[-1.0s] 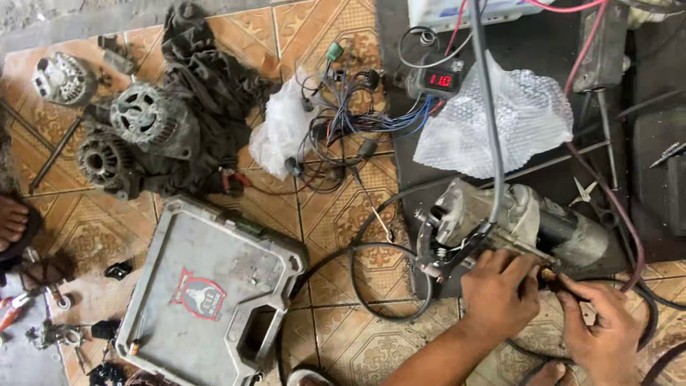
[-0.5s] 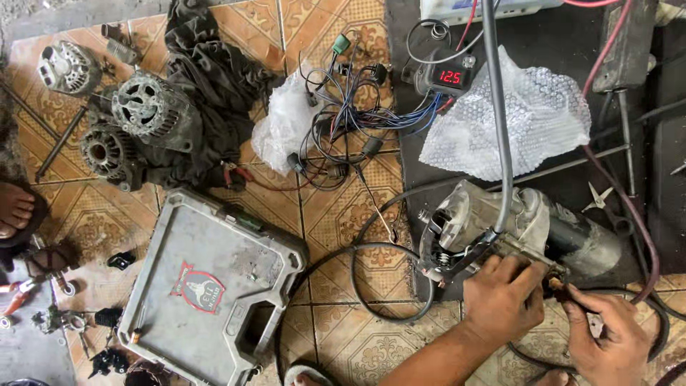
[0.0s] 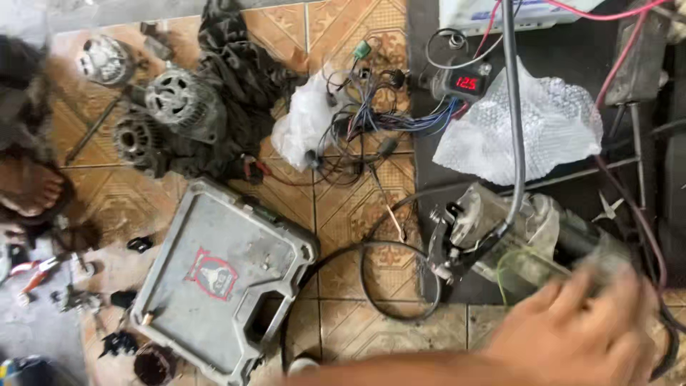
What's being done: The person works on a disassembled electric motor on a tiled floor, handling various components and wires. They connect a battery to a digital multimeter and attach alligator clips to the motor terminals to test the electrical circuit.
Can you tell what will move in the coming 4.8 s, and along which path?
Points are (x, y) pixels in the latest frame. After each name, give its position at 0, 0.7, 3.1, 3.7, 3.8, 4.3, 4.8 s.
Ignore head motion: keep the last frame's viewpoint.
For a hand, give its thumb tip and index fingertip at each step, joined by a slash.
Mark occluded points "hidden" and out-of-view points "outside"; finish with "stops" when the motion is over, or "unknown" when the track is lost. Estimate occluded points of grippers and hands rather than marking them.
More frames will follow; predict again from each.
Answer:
black test cable with copper tip: (574, 286) (571, 284) (541, 252) (560, 273) (562, 275) (562, 274) (553, 274)
left hand: (564, 307)/(573, 259) (438, 217)/(437, 213) (396, 224)/(406, 218) (418, 216)/(426, 200) (422, 218)/(435, 199) (420, 223)/(433, 205) (454, 365)/(424, 351)
right hand: (588, 278)/(580, 247) (573, 301)/(573, 291) (504, 264)/(505, 254) (556, 285)/(552, 277) (560, 288)/(557, 276) (560, 289)/(560, 277) (549, 293)/(540, 277)

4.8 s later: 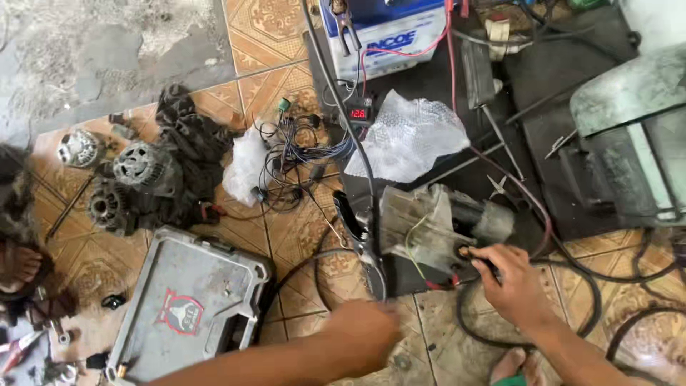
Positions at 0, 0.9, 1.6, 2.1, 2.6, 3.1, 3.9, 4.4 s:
black test cable with copper tip: (478, 258) (489, 261) (493, 252) (496, 253) (493, 259) (491, 261) (500, 261) (500, 269)
green jumper wire with red alligator clip: (433, 284) (460, 286) (443, 254) (444, 252) (450, 251) hidden hidden hidden
left hand: (400, 345)/(376, 340) (459, 258)/(460, 250) (450, 249)/(444, 237) (451, 245)/(449, 237) (453, 245)/(449, 238) (456, 254)/(453, 248) (468, 265)/(469, 254) (459, 259)/(463, 245)
right hand: (476, 274)/(471, 264) (487, 270)/(488, 253) (492, 262)/(494, 246) (499, 265)/(499, 247) (496, 270)/(489, 255) (494, 275)/(485, 258) (493, 276)/(500, 262) (499, 277)/(506, 271)

